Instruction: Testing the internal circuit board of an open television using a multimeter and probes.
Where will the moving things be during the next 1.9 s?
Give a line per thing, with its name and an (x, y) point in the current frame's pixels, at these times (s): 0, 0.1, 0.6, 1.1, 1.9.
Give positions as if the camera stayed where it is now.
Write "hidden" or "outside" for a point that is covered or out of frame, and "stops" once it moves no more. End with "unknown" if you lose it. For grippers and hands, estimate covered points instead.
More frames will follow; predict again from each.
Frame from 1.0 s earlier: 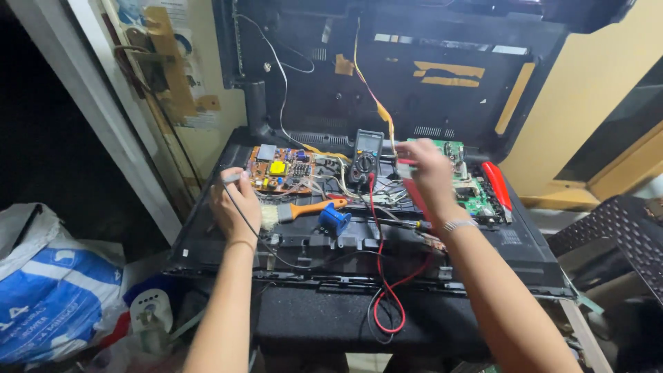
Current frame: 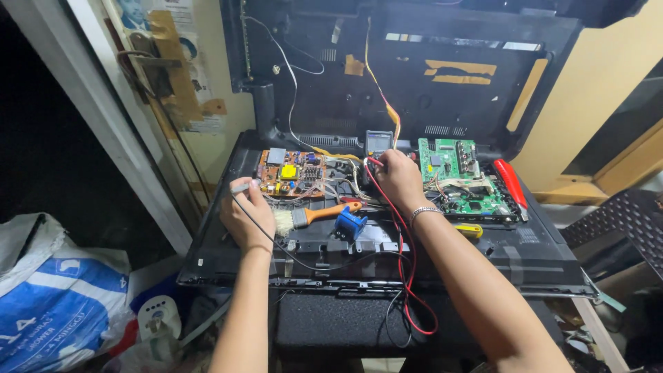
red multimeter probe: (376, 163) (375, 162) (375, 165) (389, 158) (380, 168)

